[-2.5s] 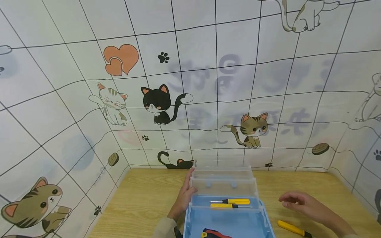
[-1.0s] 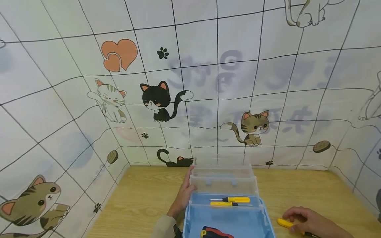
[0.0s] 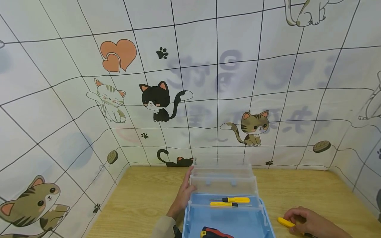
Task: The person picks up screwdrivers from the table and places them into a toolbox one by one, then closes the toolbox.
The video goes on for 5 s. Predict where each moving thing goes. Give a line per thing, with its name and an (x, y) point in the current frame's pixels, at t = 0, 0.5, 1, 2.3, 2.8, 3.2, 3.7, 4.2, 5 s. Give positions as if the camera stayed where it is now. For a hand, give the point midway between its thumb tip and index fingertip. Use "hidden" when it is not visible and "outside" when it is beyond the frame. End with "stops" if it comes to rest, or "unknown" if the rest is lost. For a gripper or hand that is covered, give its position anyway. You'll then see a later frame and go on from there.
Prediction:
yellow-handled screwdriver: (293, 225) (291, 223) (291, 221) (286, 205) (285, 198) (283, 195) (282, 192) (279, 190) (270, 188)
right hand: (289, 224) (290, 222) (288, 217) (286, 204) (285, 198) (284, 196) (283, 193) (280, 191) (270, 188)

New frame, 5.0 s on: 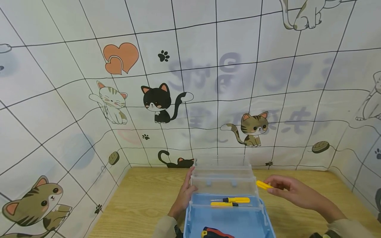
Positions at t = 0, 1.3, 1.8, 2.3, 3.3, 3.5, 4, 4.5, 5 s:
yellow-handled screwdriver: (270, 188) (253, 184) (244, 185) (233, 187) (225, 193) stops
right hand: (270, 188) (252, 184) (243, 186) (231, 188) (224, 193) (223, 194) (223, 194) (223, 195) (226, 195)

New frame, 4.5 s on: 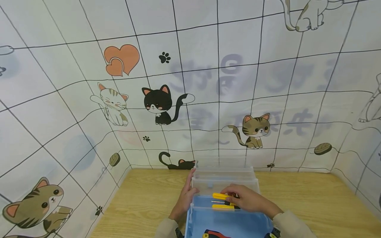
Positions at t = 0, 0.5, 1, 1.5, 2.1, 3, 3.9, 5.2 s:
left hand: (198, 179) (198, 179) (198, 179) (198, 179) (189, 174) unknown
right hand: (225, 197) (228, 198) (231, 197) (237, 194) (259, 173) (263, 176) (265, 174) (267, 167)

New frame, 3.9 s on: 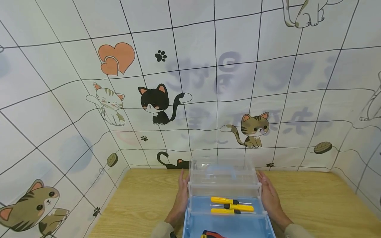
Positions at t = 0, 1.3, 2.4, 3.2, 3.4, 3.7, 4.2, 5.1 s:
left hand: (185, 175) (182, 167) (183, 169) (180, 177) (182, 180) (184, 183) (189, 183) (223, 190)
right hand: (264, 173) (266, 167) (270, 170) (274, 174) (271, 181) (268, 187) (264, 189) (238, 210)

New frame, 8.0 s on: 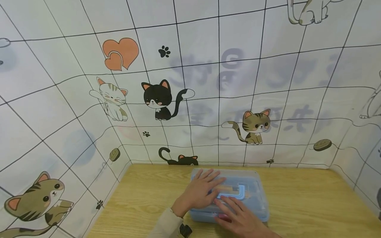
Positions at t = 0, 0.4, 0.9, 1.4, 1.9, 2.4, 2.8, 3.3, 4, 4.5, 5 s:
right hand: (220, 219) (220, 219) (219, 220) (219, 219) (220, 219) (222, 212) (223, 212) (223, 212) (222, 210) stops

